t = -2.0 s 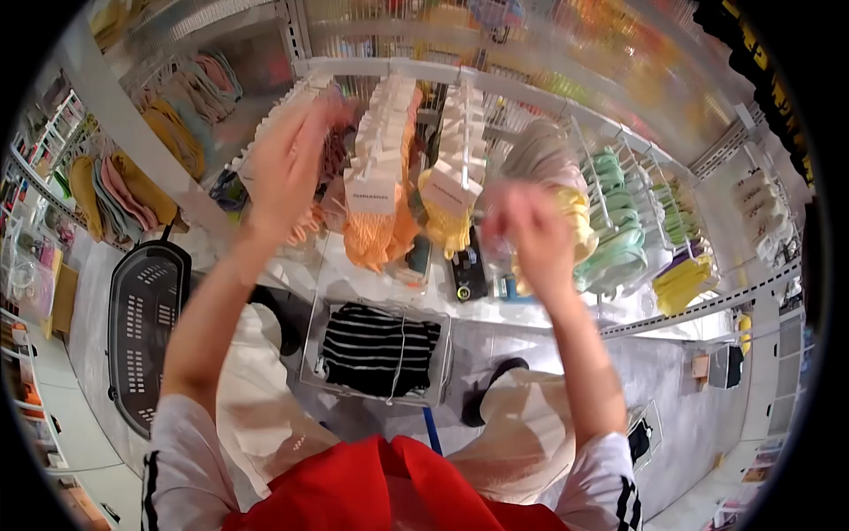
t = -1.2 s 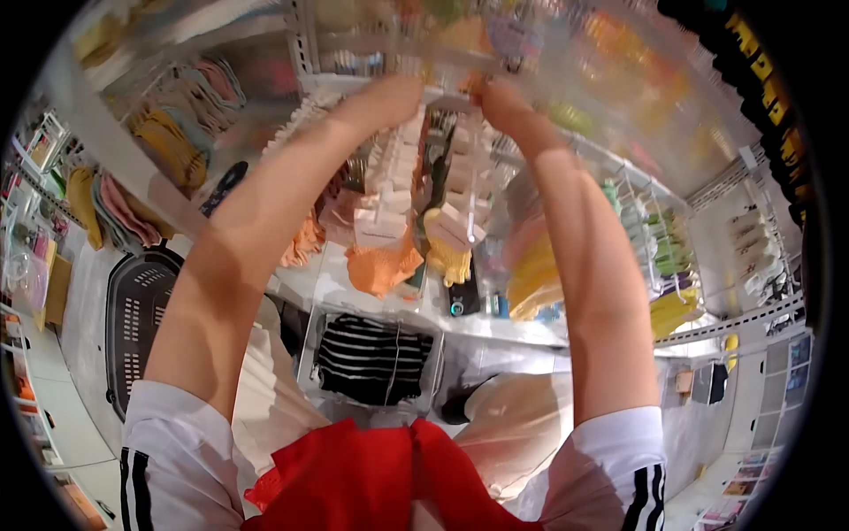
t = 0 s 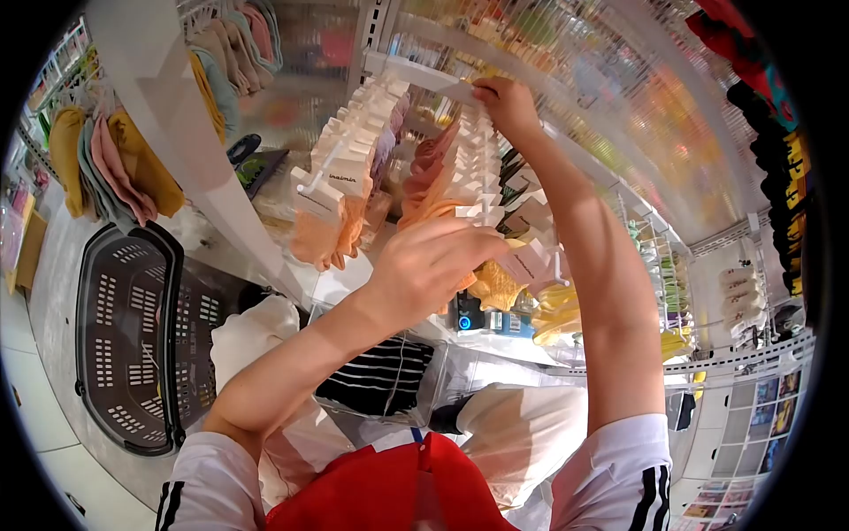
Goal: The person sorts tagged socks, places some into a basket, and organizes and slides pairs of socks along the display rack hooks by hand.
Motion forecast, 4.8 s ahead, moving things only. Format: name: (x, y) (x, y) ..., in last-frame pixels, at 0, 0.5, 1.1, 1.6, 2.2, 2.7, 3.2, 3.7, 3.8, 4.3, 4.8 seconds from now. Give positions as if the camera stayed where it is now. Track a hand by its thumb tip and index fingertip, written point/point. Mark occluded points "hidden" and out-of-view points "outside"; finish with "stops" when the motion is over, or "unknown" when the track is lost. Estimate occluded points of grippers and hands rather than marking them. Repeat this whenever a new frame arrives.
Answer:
hook of orange and pink socks: (454, 179) (454, 187) (460, 176) (462, 181) (464, 177) (456, 178) (456, 177) (447, 178) (448, 179) (442, 197) (442, 197)
hook of yellow, pink and grey socks: (560, 299) (560, 299) (560, 299) (560, 299) (560, 299) (560, 299) (560, 299) (560, 299) (560, 299) (560, 299) (582, 251)
left hand: (468, 261)/(496, 241) (492, 253)/(505, 241) (499, 250)/(502, 239) (482, 247)/(488, 253) (499, 254)/(506, 248) (499, 251)/(496, 245) (491, 248)/(493, 245) (471, 248)/(472, 247) (463, 255)/(469, 248) (447, 256)/(466, 243) (610, 344)/(645, 323)
right hand: (475, 90)/(477, 87) (484, 100)/(489, 97) (484, 100)/(487, 99) (483, 98)/(486, 97) (479, 94)/(484, 101) (471, 89)/(481, 96) (467, 90)/(477, 95) (462, 91)/(471, 93) (462, 93)/(471, 95) (559, 110)/(551, 109) (617, 180)/(612, 172)

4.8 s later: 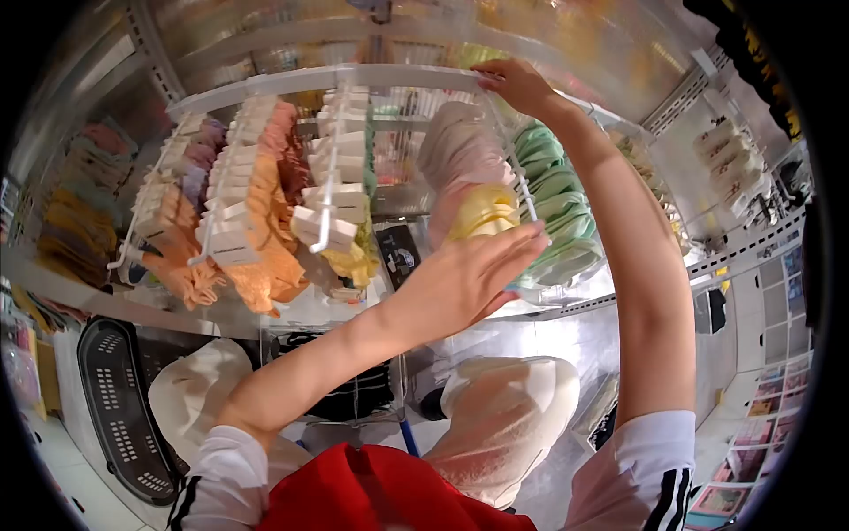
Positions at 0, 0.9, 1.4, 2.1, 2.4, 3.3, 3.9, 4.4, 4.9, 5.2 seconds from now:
hook of yellow, pink and grey socks: (471, 179) (431, 174) (434, 172) (437, 177) (442, 197) stops
hook of mint green socks: (557, 206) (557, 206) (557, 206) (557, 206) (557, 206) (535, 185) (520, 194) stops
hook of white socks: hidden hidden hidden hidden hidden (622, 196) (622, 196) (595, 198) (581, 191) (578, 205)
left hand: (509, 294)/(543, 249) (497, 238)/(502, 225) (494, 241)/(509, 227) (490, 256)/(500, 241) (486, 270)/(507, 249) (609, 235)/(626, 224) (590, 273)/(618, 266) (647, 251)/(664, 236) (641, 248)/(657, 240) (664, 290)/(680, 278)
right hand: (480, 78)/(474, 72) (443, 68)/(438, 60) (444, 70)/(442, 65) (448, 72)/(442, 64) (486, 62)/(480, 51) (533, 85)/(528, 77) (559, 71)/(549, 67) (591, 110)/(585, 101) (584, 106)/(578, 99) (650, 125)/(643, 119)

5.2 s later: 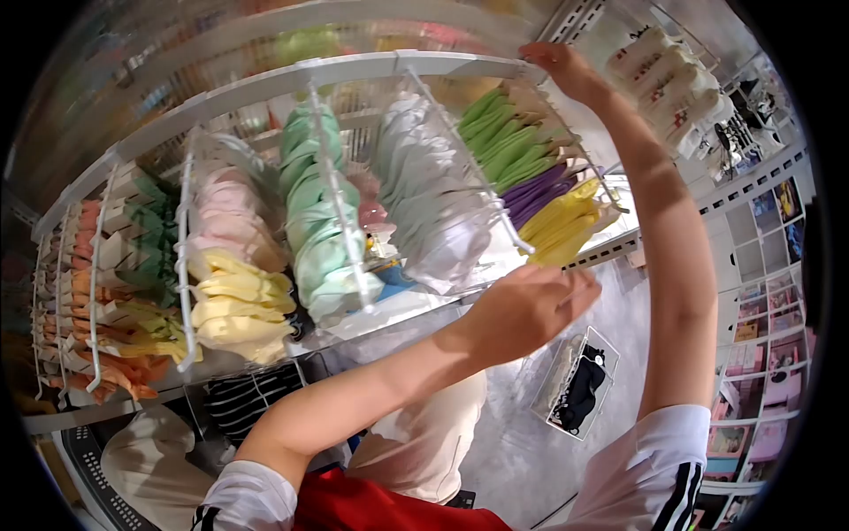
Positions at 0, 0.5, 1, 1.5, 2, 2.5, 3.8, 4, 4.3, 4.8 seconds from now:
hook of green, purple and yellow socks: (531, 173) (547, 162) (560, 142) (536, 135) (208, 218) stops
left hand: (565, 306)/(593, 286) (614, 238)/(621, 227) (617, 212)/(624, 204) (591, 225)/(601, 210) (523, 320)/(568, 296) (335, 424)/(359, 415) (75, 391)/(61, 380) (65, 390)/(56, 385) (62, 389)/(54, 386) (69, 392)/(64, 387)
right hand: (532, 55)/(521, 49) (517, 68)/(511, 59) (510, 61)/(504, 50) (488, 64)/(482, 54) (535, 98)/(524, 84) (362, 169)/(344, 116) (65, 201)/(73, 183) stops

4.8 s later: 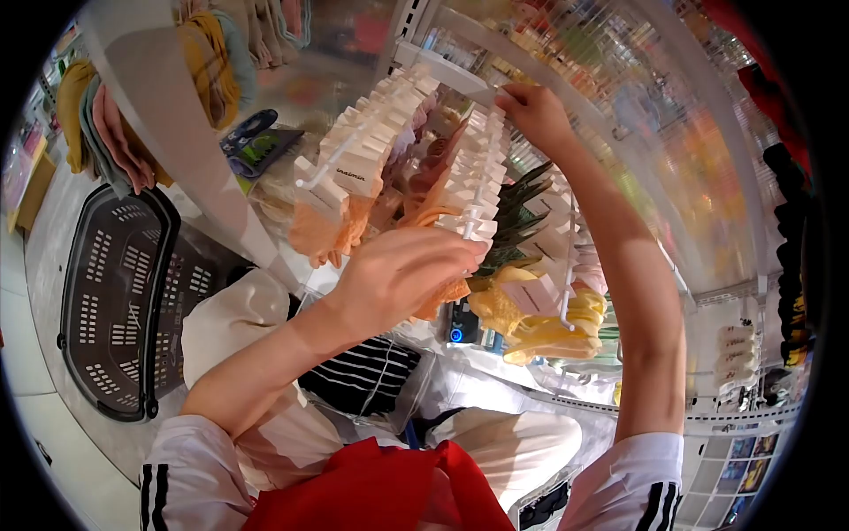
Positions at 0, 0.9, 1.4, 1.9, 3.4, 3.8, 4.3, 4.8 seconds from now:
hook of yellow, pink and grey socks: (578, 305) (578, 305) (578, 305) (578, 305) (579, 270) (562, 263) (560, 279) (560, 279)
left hand: (456, 273)/(459, 263) (447, 267)/(460, 256) (482, 309)/(503, 305) (554, 328)/(571, 316) (613, 362)/(634, 356) (606, 355)/(624, 349) (626, 373)/(646, 372) (638, 377)/(657, 370)
right hand: (498, 100)/(504, 93) (493, 88)/(496, 89) (521, 101)/(517, 97) (574, 157)/(575, 148) (618, 201)/(620, 189) (610, 191)/(610, 181) (651, 216)/(646, 211) (653, 240)/(651, 234)

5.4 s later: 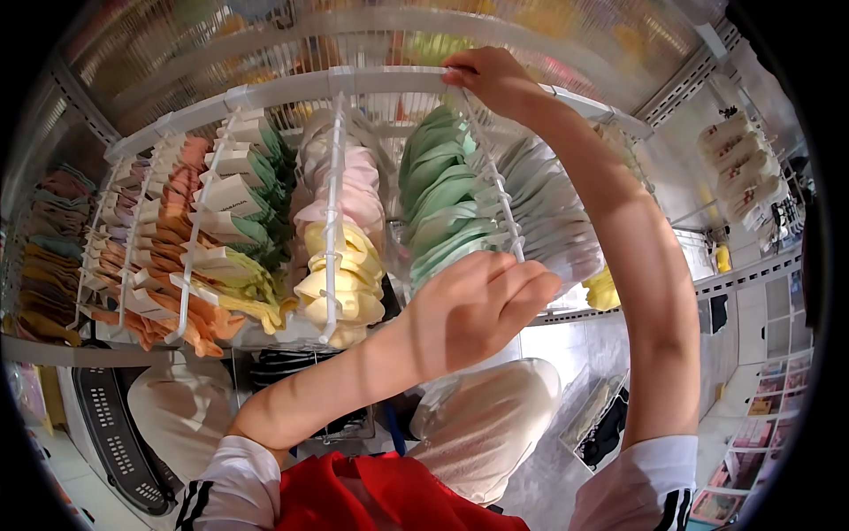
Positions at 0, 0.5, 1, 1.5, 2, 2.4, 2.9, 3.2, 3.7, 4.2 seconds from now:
hook of mint green socks: (448, 196) (454, 214) stops
hook of white socks: (550, 212) (550, 212) (555, 207) (535, 204) (535, 217) stops
hook of green, purple and yellow socks: (601, 276) (601, 276) (601, 276) (601, 276) (601, 276) (638, 214) (636, 209) (641, 209) (658, 217) (655, 230)
left hand: (518, 297)/(550, 277) (527, 345)/(572, 341) (622, 291)/(644, 270) (615, 293)/(636, 272) (612, 294)/(639, 278) (677, 293)/(690, 277) (673, 283)/(680, 273) (675, 281)/(678, 276) (669, 277)/(676, 274) (645, 315)/(661, 310)
right hand: (446, 75)/(450, 70) (510, 57)/(505, 54) (560, 96)/(553, 84) (548, 94)/(545, 84) (567, 76)/(562, 72) (610, 115)/(603, 103) (608, 112)/(603, 100) (607, 111)/(601, 100) (607, 101)/(601, 98) (566, 89)/(559, 83)

